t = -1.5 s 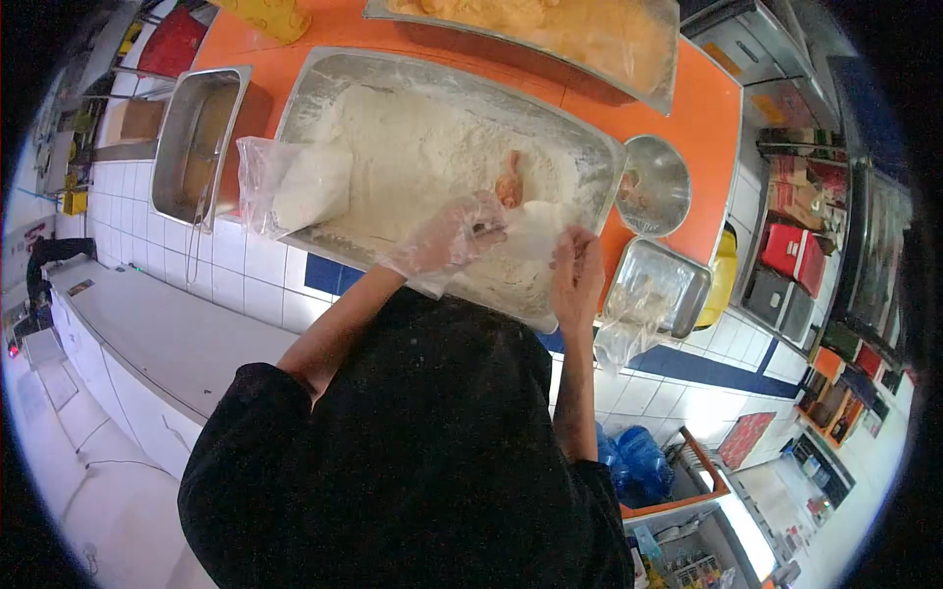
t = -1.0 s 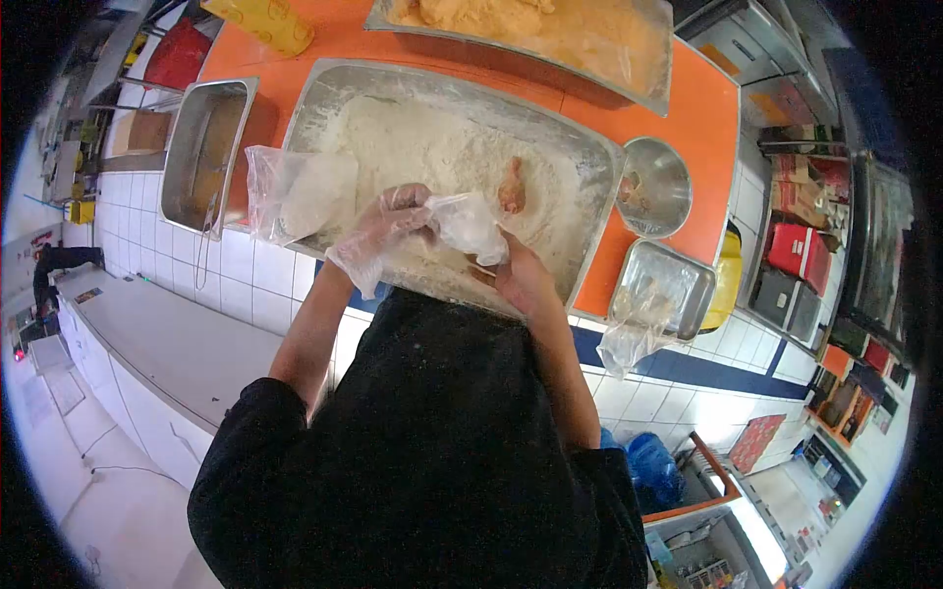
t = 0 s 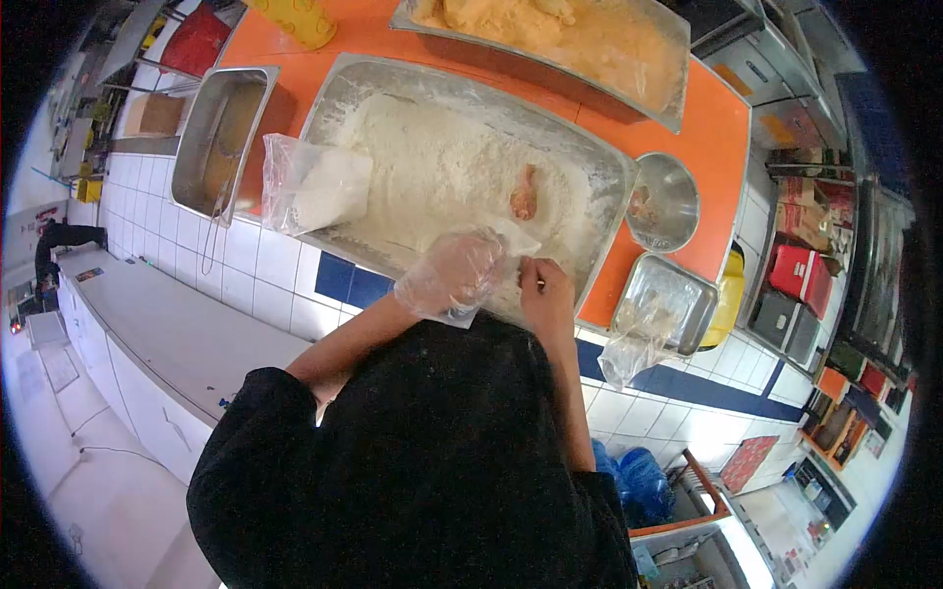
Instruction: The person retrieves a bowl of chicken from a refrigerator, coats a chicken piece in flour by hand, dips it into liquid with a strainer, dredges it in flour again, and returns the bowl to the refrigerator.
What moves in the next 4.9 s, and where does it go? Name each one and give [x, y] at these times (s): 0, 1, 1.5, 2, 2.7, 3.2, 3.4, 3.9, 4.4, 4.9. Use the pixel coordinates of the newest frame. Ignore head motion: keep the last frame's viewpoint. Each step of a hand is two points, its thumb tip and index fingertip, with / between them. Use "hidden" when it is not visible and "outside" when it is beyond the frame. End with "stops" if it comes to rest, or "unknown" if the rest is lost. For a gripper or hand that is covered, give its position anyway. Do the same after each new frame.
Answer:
chicken drumstick: [525, 196] [525, 196] [525, 196] [518, 189] [507, 308] [512, 247] [487, 164] [480, 179] stops
left hand: [499, 259]/[496, 248] [525, 262]/[531, 243] [524, 291]/[532, 282] [500, 272]/[500, 259] [433, 235]/[428, 232] [435, 230]/[429, 228] [432, 221]/[427, 206] [456, 203]/[461, 178] [474, 198]/[471, 188] [270, 208]/[229, 194]
right hand: [528, 257]/[528, 260] [536, 237]/[522, 222] [576, 210]/[519, 196] [516, 181]/[524, 179] [523, 306]/[542, 277] [527, 268]/[527, 242] [498, 199]/[482, 170] [527, 210]/[536, 178] [512, 233]/[514, 211] [482, 195]/[469, 156]

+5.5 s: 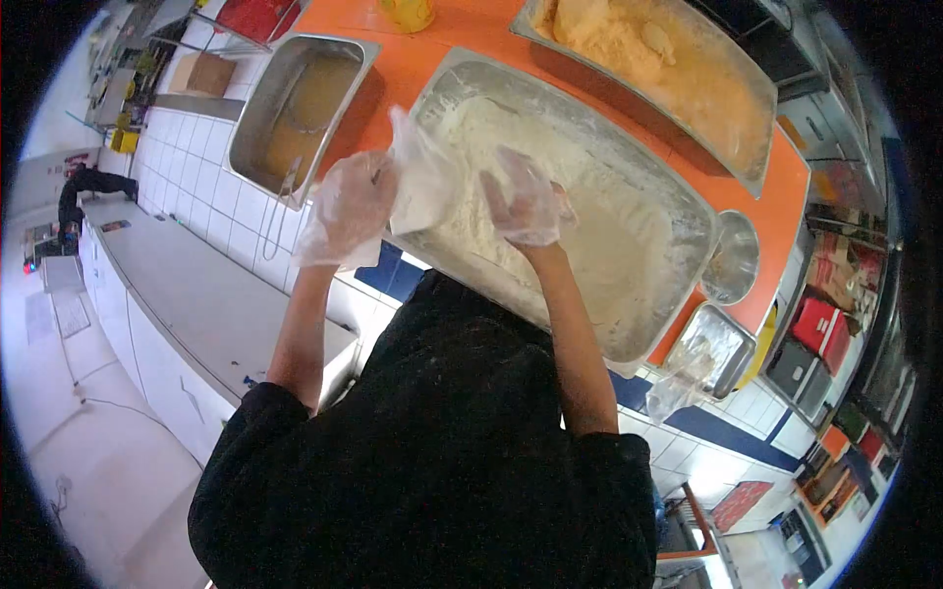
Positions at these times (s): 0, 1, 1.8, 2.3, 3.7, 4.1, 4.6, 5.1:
clear plastic bag of flour: [420, 180] [662, 182] [628, 160] [647, 231] [673, 245] stops
left hand: [398, 163]/[386, 166] [552, 151]/[555, 132] [550, 133]/[556, 118] [653, 196]/[655, 186] [529, 182]/[541, 168] [544, 200]/[554, 184] [561, 203]/[577, 181] [548, 208]/[539, 191]
right hand: [499, 170]/[508, 149] [729, 229]/[712, 180] [718, 209]/[692, 148] [678, 259]/[670, 228] [562, 233]/[598, 201] [546, 226]/[569, 196] [583, 213]/[596, 194] [568, 208]/[574, 191]

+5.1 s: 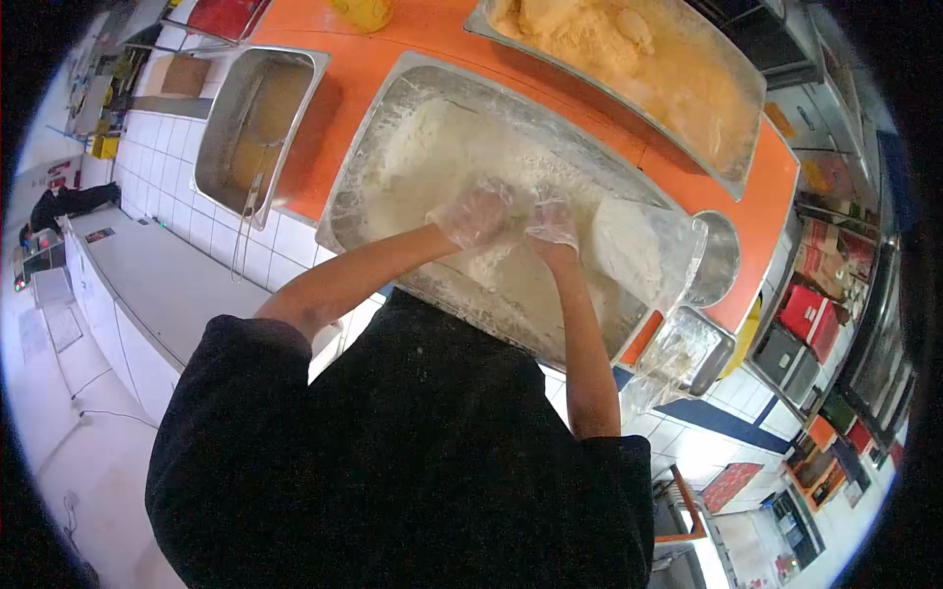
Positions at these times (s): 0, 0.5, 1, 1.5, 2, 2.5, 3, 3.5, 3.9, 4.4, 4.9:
chicken drumstick: hidden [512, 204] [511, 203] [510, 201] [508, 200] [508, 200] [508, 200] [508, 200] [504, 188] [499, 173] [494, 160]
left hand: [509, 214]/[501, 196] [477, 203]/[471, 196] [529, 218]/[541, 194] [484, 218]/[494, 193] [467, 240]/[473, 231] [529, 213]/[544, 191] [487, 210]/[504, 184] [479, 225]/[484, 228] [515, 211]/[525, 194] [474, 163]/[466, 164] [451, 158]/[466, 162]
right hand: [533, 211]/[539, 193] [528, 234]/[535, 212] [560, 228]/[562, 203] [522, 232]/[524, 208] [508, 261]/[509, 256] [554, 248]/[560, 231] [526, 225]/[529, 214] [505, 239]/[502, 228] [533, 221]/[535, 199] [506, 196]/[544, 158] [482, 177]/[496, 155]

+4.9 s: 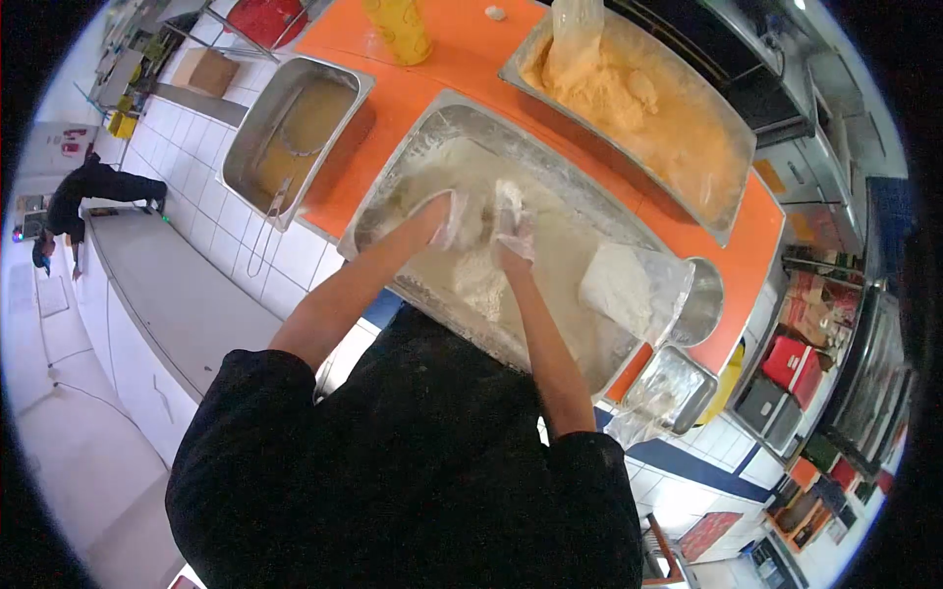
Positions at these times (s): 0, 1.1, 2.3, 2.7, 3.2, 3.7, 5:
left hand: [468, 194]/[481, 199] [511, 240]/[519, 221] [495, 217]/[498, 210] [490, 240]/[491, 229] [495, 251]/[503, 238] [501, 207]/[507, 186] [530, 312]/[528, 305]
right hand: [497, 213]/[511, 194] [530, 235]/[541, 224] [528, 227]/[539, 205] [502, 226]/[502, 220] [517, 236]/[523, 236] [469, 255]/[465, 236] [546, 225]/[553, 204]

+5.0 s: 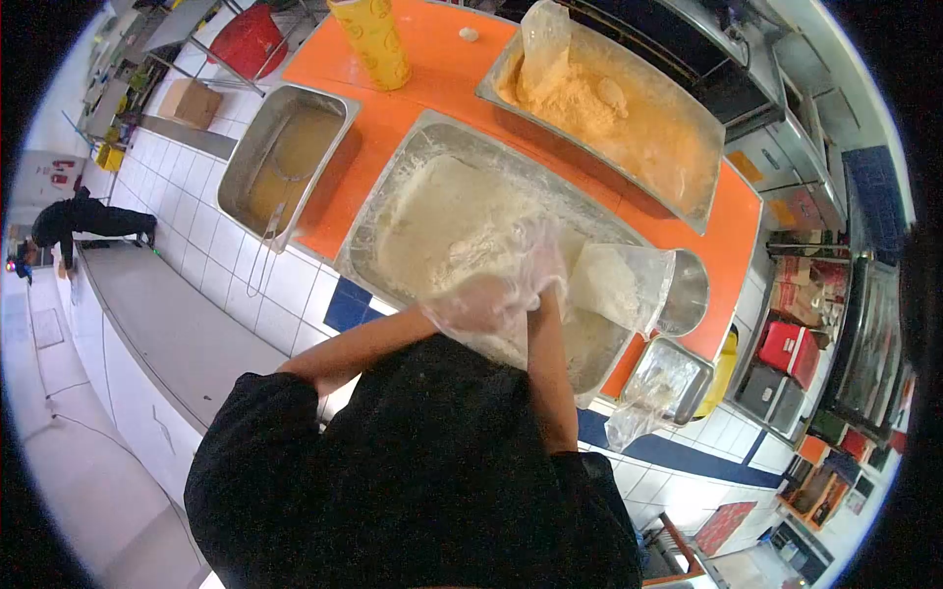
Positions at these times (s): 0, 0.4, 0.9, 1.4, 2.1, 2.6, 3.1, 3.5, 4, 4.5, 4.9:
chicken drumstick: hidden hidden hidden [485, 230] [486, 230] [486, 231] [479, 284] [462, 277] [470, 305] [481, 300] [300, 143]
long-handled metal mesh strainer: [287, 186] [287, 186] [287, 186] [287, 186] [287, 186] [287, 186] [287, 186] [282, 188] [255, 189] [242, 200] [230, 212]
left hand: [522, 311]/[518, 306] [461, 253]/[457, 245] [463, 239]/[464, 225] [464, 254]/[462, 256] [500, 244]/[513, 217] [439, 241]/[439, 231] [249, 234]/[262, 236] [249, 237]/[267, 249] [220, 267]/[219, 276] [208, 277]/[215, 289] [191, 288]/[199, 304]
right hand: [530, 230]/[535, 210] [485, 254]/[485, 241] [497, 245]/[501, 234] [489, 274]/[493, 259] [524, 265]/[526, 243] [490, 243]/[496, 231] [446, 275]/[455, 271] [432, 276]/[440, 274] [417, 305]/[425, 301] [421, 294]/[425, 284] [243, 166]/[251, 157]

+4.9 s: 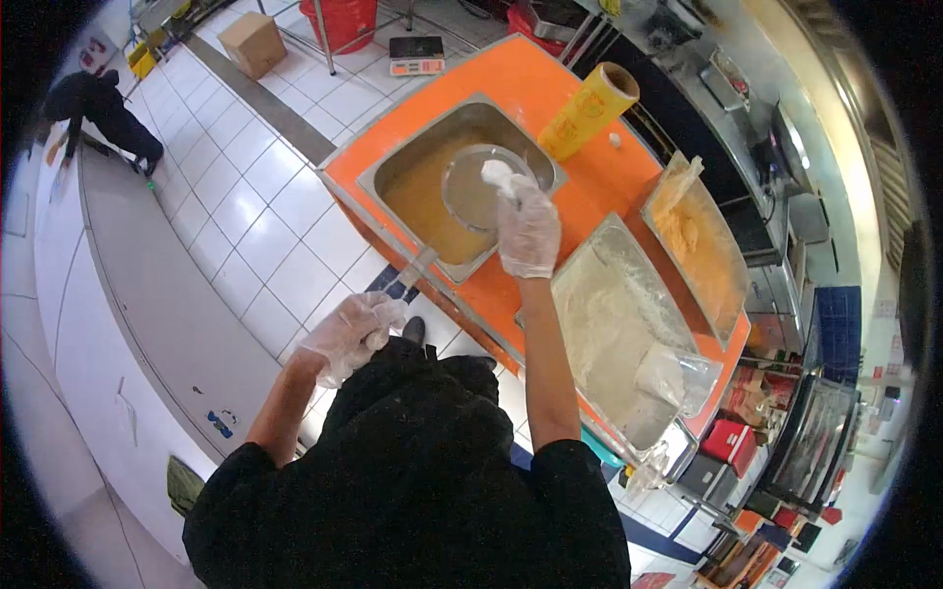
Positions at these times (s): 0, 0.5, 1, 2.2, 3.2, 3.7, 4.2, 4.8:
chicken drumstick: [501, 178] [474, 184] [482, 177] [521, 171] [611, 323] stops
long-handled metal mesh strainer: [455, 221] [448, 206] [450, 198] [483, 204] [412, 209] [533, 221] stops
left hand: [404, 298]/[396, 320] [397, 244]/[394, 278] [396, 223]/[383, 246] [416, 278]/[410, 305] [377, 361]/[383, 338] [607, 269]/[598, 264] [602, 289]/[604, 273] [624, 290]/[620, 279]
right hand: [514, 188]/[517, 183] [559, 238]/[564, 229] [601, 309]/[603, 306] [622, 354]/[618, 355] [626, 298]/[628, 291] [600, 357]/[621, 328] [590, 341]/[603, 319] [614, 335]/[630, 316]

